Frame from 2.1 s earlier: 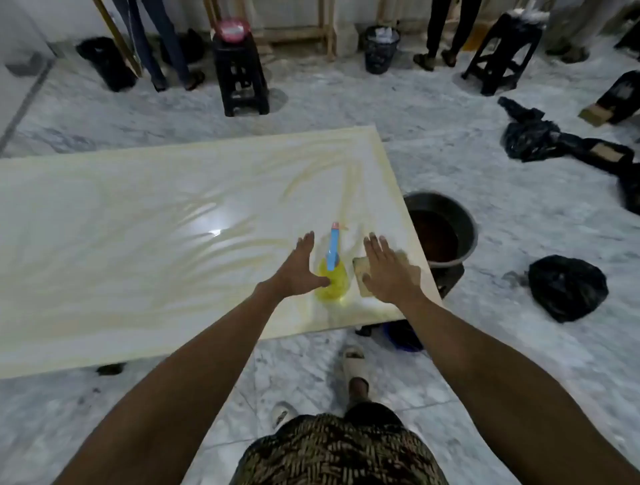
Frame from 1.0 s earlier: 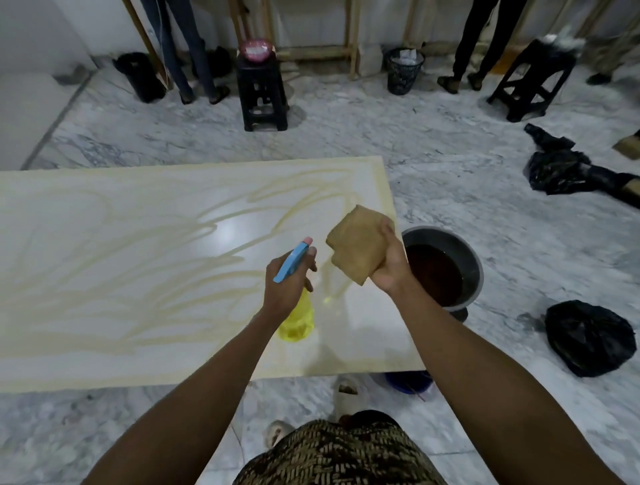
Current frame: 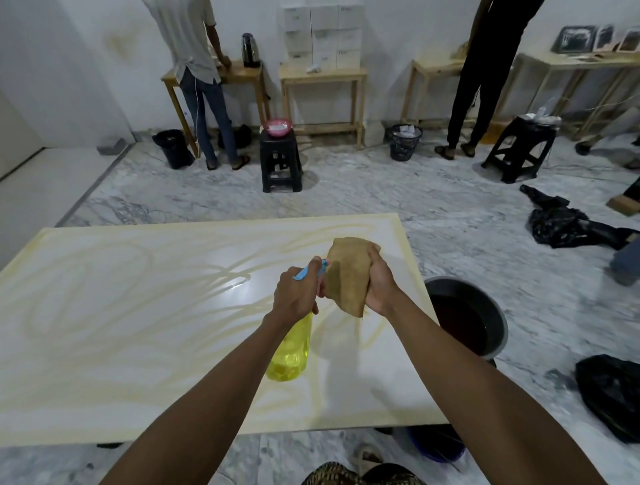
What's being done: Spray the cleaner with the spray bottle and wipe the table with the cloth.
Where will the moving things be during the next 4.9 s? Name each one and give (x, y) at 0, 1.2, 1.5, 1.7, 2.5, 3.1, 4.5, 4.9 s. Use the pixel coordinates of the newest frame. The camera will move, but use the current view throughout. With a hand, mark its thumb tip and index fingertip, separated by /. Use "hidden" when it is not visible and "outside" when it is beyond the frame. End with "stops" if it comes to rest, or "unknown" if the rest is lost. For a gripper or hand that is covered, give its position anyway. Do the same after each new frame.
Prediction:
yellow spray bottle with blue head: (293, 346) (308, 336) (326, 314) (337, 292) (339, 258) (334, 308) (311, 263) (307, 283)
tan folded cloth: (350, 274) (370, 288) (376, 266) (376, 253) (376, 229) (382, 271) (362, 220) (356, 245)
left hand: (317, 255)/(325, 282) (335, 258)/(350, 269) (352, 248)/(353, 276) (356, 231)/(358, 257) (342, 212)/(352, 224) (347, 249)/(351, 270) (322, 209)/(329, 230) (317, 232)/(326, 245)
right hand: (372, 245)/(341, 257) (383, 261)/(368, 274) (386, 247)/(368, 255) (384, 239)/(370, 245) (360, 237)/(359, 228) (370, 286)/(368, 273) (349, 224)/(347, 215) (345, 260)/(342, 246)

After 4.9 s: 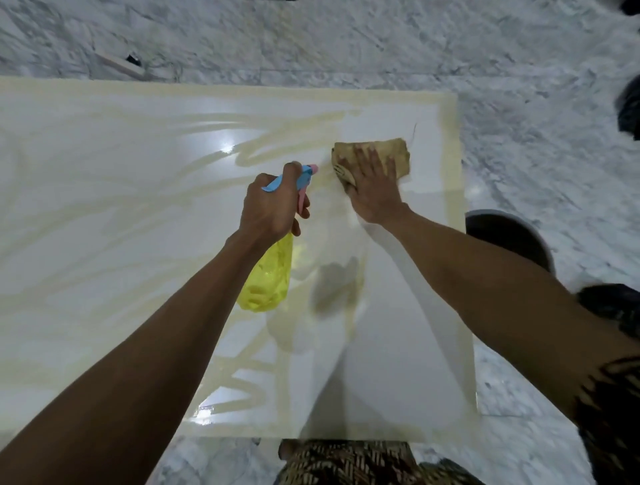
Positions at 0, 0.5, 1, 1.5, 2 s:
yellow spray bottle with blue head: (271, 269) (240, 431) (193, 471) (216, 260) (209, 237)
tan folded cloth: (371, 163) (346, 334) (344, 361) (377, 96) (342, 141)
left hand: (295, 163)/(315, 184) (277, 319)/(297, 349) (234, 390)/(273, 356) (232, 138)/(268, 168) (229, 135)/(256, 154)
right hand: (348, 184)/(347, 157) (319, 366)/(320, 327) (360, 336)/(349, 324) (374, 105)/(376, 94) (313, 156)/(319, 148)

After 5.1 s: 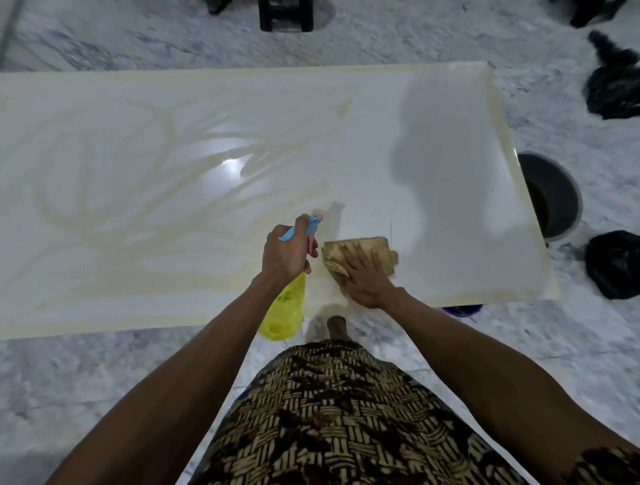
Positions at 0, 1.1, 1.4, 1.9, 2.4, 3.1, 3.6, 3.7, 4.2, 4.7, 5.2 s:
yellow spray bottle with blue head: (286, 302) (212, 354) (211, 333) (254, 213) (286, 122) (260, 184) (222, 316) (213, 331) (188, 256) (223, 141) (213, 186)
tan folded cloth: (359, 258) (291, 232) (282, 213) (326, 155) (367, 55) (336, 156) (323, 265) (317, 280) (282, 181) (318, 76) (303, 158)
left hand: (306, 216)/(319, 238) (219, 243)/(249, 246) (213, 222)/(243, 228) (269, 108)/(277, 134) (282, 45)/(304, 46) (256, 108)/(278, 115) (236, 224)/(262, 243) (227, 237)/(250, 271) (195, 154)/(225, 168) (225, 61)/(247, 72) (222, 110)/(243, 126)
right hand: (339, 273)/(334, 252) (320, 196)/(284, 203) (311, 175)/(276, 184) (340, 118)/(324, 134) (365, 49)/(369, 52) (315, 174)/(319, 165) (299, 275)/(304, 252) (288, 283)/(299, 265) (283, 144)/(272, 161) (301, 77)/(310, 69) (285, 183)/(284, 168)

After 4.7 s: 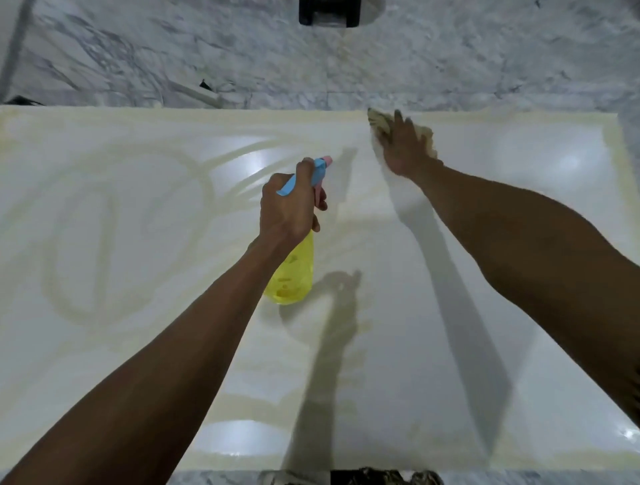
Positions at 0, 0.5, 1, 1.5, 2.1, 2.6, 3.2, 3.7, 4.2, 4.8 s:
yellow spray bottle with blue head: (295, 265) (279, 328) outside (231, 354) (207, 332) outside outside (168, 370) (174, 259) (124, 478)
tan folded cloth: (399, 132) (373, 241) (341, 425) (360, 201) (327, 201) (318, 408) (285, 419) (303, 236) (317, 148) (285, 336)
left hand: (307, 157)/(334, 169) (296, 223)/(322, 243) (275, 386)/(301, 401) (237, 241)/(268, 246) (200, 222)/(232, 231) (186, 445)/(222, 470) outside (160, 250)/(196, 253) (157, 159)/(186, 157) (131, 365)/(166, 369)
right hand: (378, 135)/(387, 120) (350, 272)/(347, 248) (317, 438)/(315, 408) (343, 176)/(338, 176) (304, 222)/(305, 198) (291, 433)/(296, 393) (307, 390)/(274, 392) (304, 200)/(296, 207) (288, 160)/(309, 142) (257, 379)/(268, 351)

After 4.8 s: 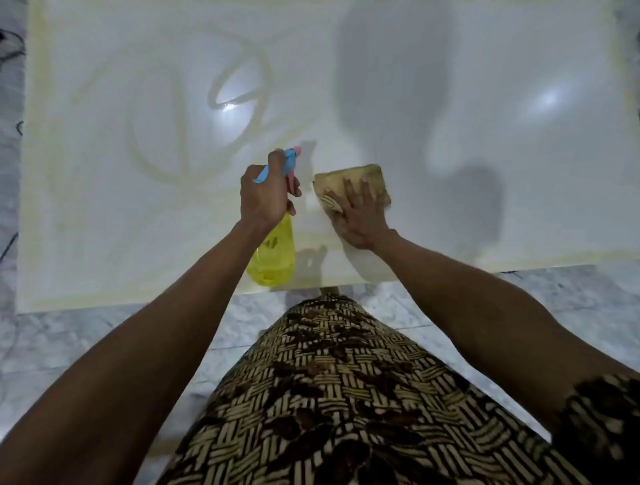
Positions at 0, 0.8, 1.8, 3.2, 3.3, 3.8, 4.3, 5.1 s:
yellow spray bottle with blue head: (275, 247) (235, 310) (168, 304) (221, 87) (218, 97) (190, 231) (146, 281) (171, 70)
tan folded cloth: (351, 189) (335, 194) (242, 166) (318, 36) (315, 51) (308, 187) (267, 233) (292, 11)
left hand: (276, 152)/(303, 156) (246, 190)/(284, 193) (157, 170)/(199, 199) outside/(234, 11) outside/(232, 35) (190, 126)/(218, 143) (132, 167)/(176, 173) outside
right hand: (332, 223)/(333, 209) (368, 162)/(335, 163) (269, 116)/(226, 124) (295, 58)/(298, 37) (294, 74)/(295, 56) (283, 208)/(288, 189) (267, 197)/(264, 208) (266, 9)/(288, 6)

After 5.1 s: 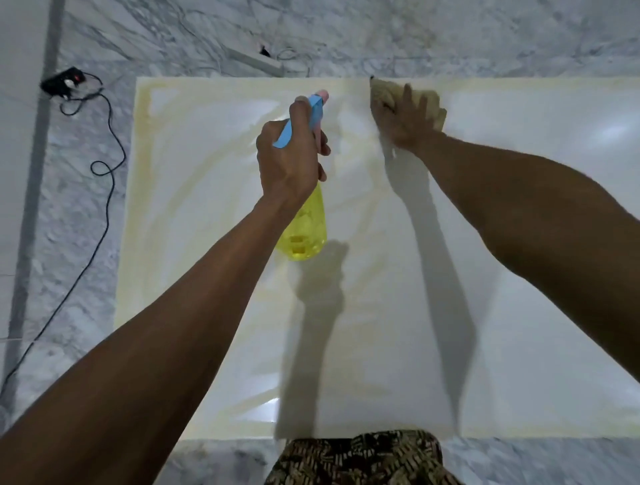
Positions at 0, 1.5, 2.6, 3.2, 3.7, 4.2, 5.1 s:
yellow spray bottle with blue head: (305, 221) (221, 484) (213, 301) outside (155, 424) (186, 251) outside
tan folded cloth: (406, 105) (395, 326) (340, 200) (321, 393) (323, 279) (316, 95) (281, 377)
left hand: (287, 101)/(323, 97) (230, 417)/(274, 359) (198, 195)/(228, 211) (185, 406)/(225, 410) (123, 294)/(173, 291) (154, 139)/(188, 137) (145, 392)/(178, 408)
right hand: (381, 106)/(400, 96) (433, 300)/(396, 293) (319, 232)/(320, 207) (292, 418)/(298, 384) (350, 249)/(330, 247) (301, 93)/(315, 74) (251, 399)/(259, 367)

